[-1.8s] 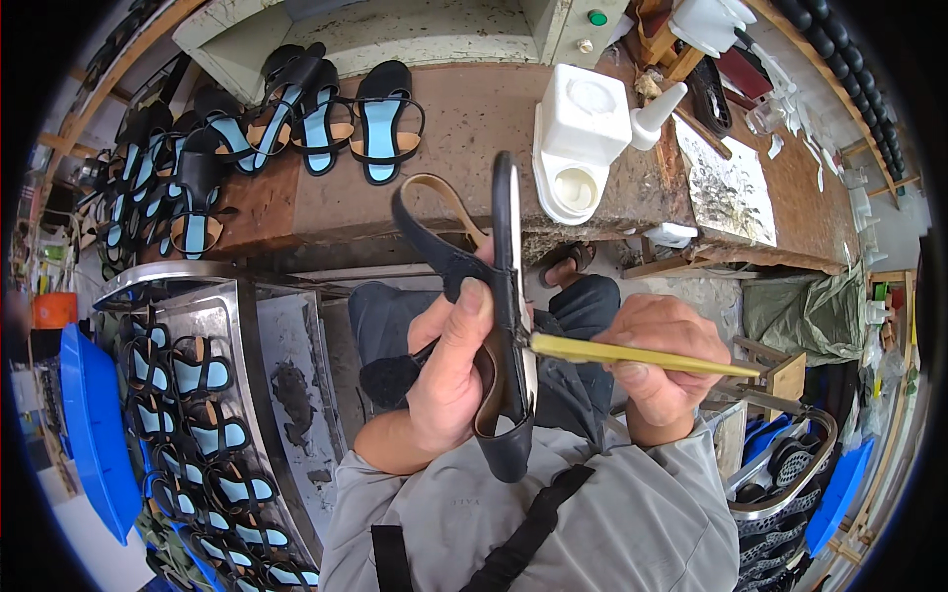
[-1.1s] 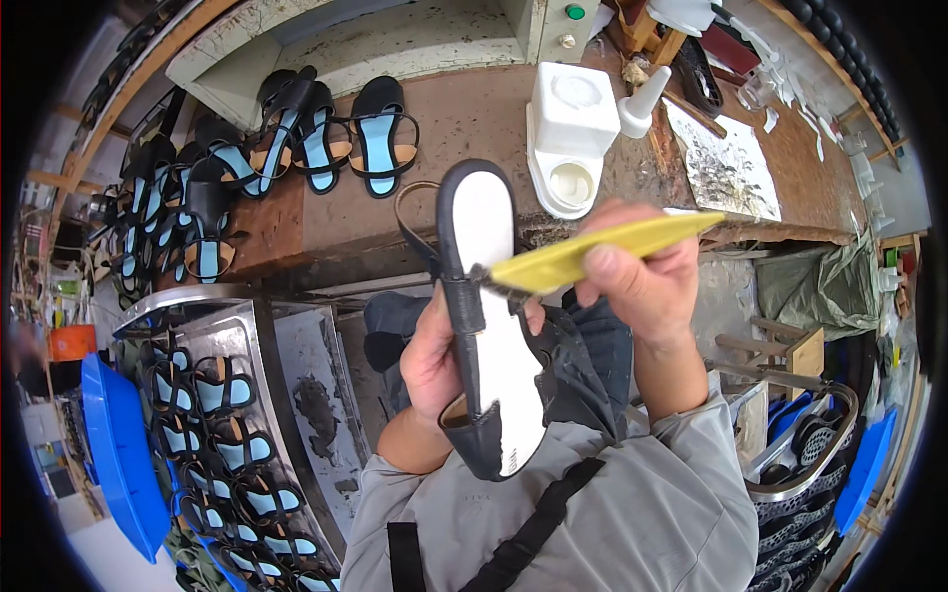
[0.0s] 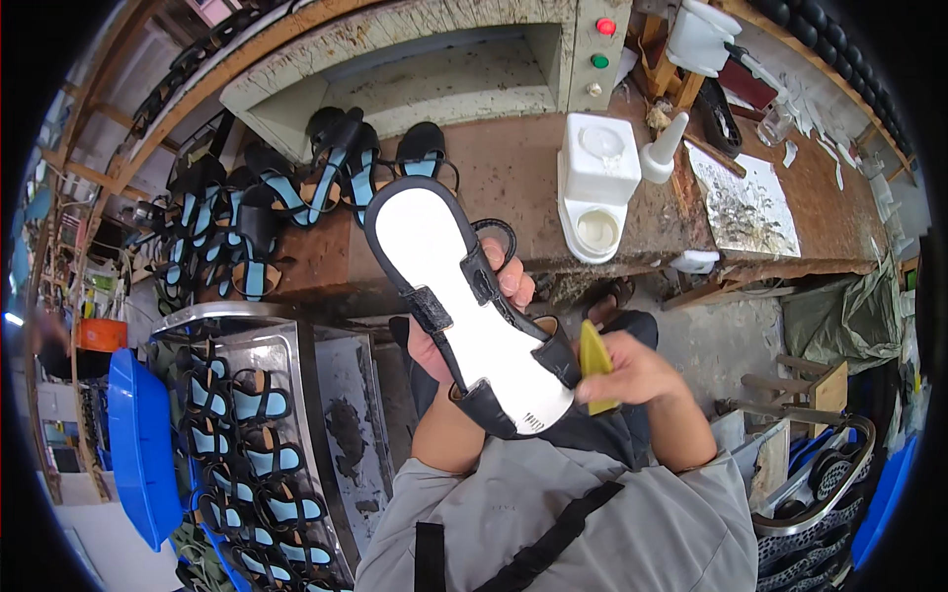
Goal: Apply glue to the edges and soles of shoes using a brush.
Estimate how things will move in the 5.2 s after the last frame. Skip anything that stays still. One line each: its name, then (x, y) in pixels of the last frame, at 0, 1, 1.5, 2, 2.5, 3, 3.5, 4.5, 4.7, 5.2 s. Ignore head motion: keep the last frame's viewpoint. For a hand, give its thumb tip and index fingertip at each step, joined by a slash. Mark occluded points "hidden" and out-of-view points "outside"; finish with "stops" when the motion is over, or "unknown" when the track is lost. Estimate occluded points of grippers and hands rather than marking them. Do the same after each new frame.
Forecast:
black sandal with white sole: (467, 311) (579, 235) (497, 308) (464, 379) (492, 389) (462, 337) (516, 339) (519, 340) (520, 338) (528, 338)
yellow glue brush: (595, 370) (652, 322) (631, 369) (706, 289) (617, 380) (625, 371) (626, 356) (628, 371) (628, 385) (639, 418)
left hand: (413, 307)/(460, 234) (466, 283)/(464, 249) (505, 413)/(517, 365) (519, 360)/(540, 341) (542, 369)/(550, 343) (533, 399)/(539, 375) (515, 426)/(538, 398) (525, 430)/(521, 420) (523, 423)/(528, 415) (520, 411)/(536, 402)
right hand: (576, 391)/(561, 376) (634, 319)/(622, 312) (600, 395)/(591, 379) (703, 268)/(678, 268) (598, 393)/(605, 367) (623, 373)/(611, 350) (617, 363)/(615, 341) (613, 382)/(616, 358) (613, 398)/(618, 374) (622, 441)/(631, 408)

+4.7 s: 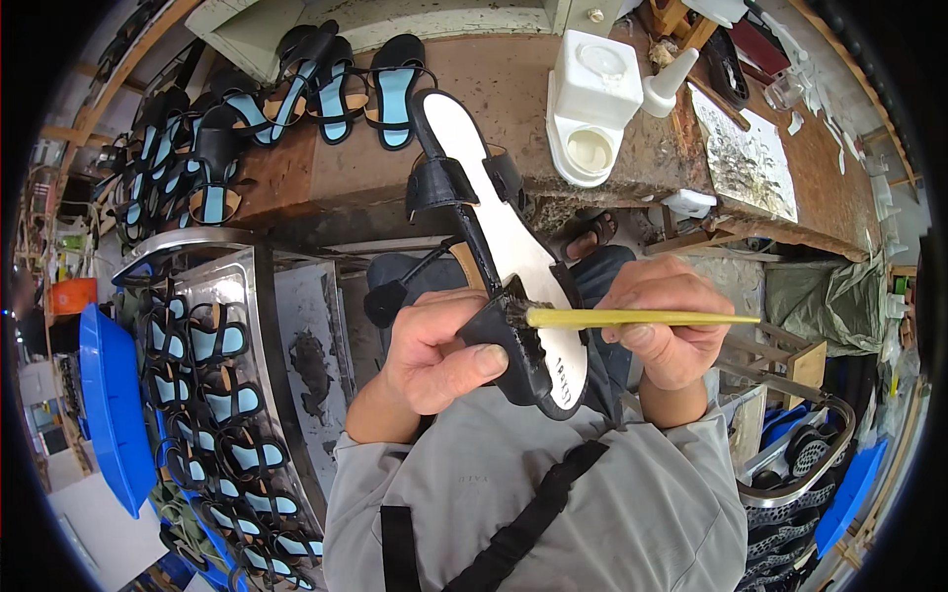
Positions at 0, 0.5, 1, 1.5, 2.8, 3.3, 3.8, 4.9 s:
black sandal with white sole: (502, 249) (512, 249) (517, 247) (515, 252) (463, 217) (462, 239) (456, 233) (435, 281)
yellow glue brush: (634, 317) (645, 359) (657, 347) (657, 365) (652, 326) (642, 310) (682, 311) (676, 242)
left hand: (501, 355)/(508, 346) (498, 339)/(518, 330) (510, 369)/(501, 359) (514, 386)/(501, 372) (460, 296)/(484, 269) (469, 306)/(494, 285) (408, 316)/(442, 297) (367, 271)/(398, 201)
right hand: (615, 332)/(622, 301) (623, 386)/(635, 346) (642, 371)/(644, 343) (643, 369)/(646, 344) (634, 370)/(640, 340) (641, 328)/(643, 287) (687, 316)/(677, 285) (705, 214)/(671, 212)

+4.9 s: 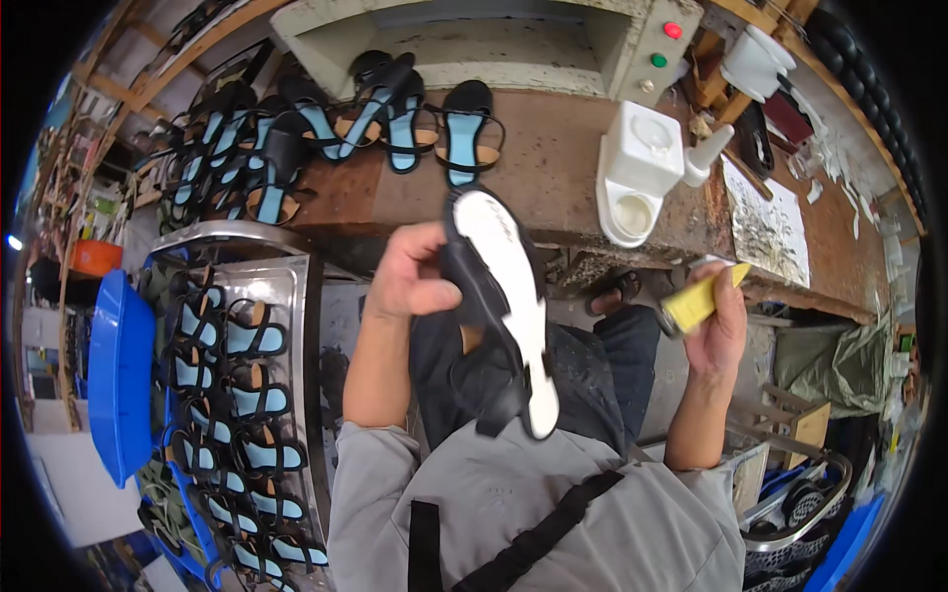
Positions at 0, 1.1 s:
black sandal with white sole: (507, 311) (588, 335)
yellow glue brush: (701, 299) (669, 351)
left hand: (451, 293)/(481, 238) (557, 330)/(595, 284)
right hand: (726, 276)/(699, 273) (650, 359)/(663, 338)

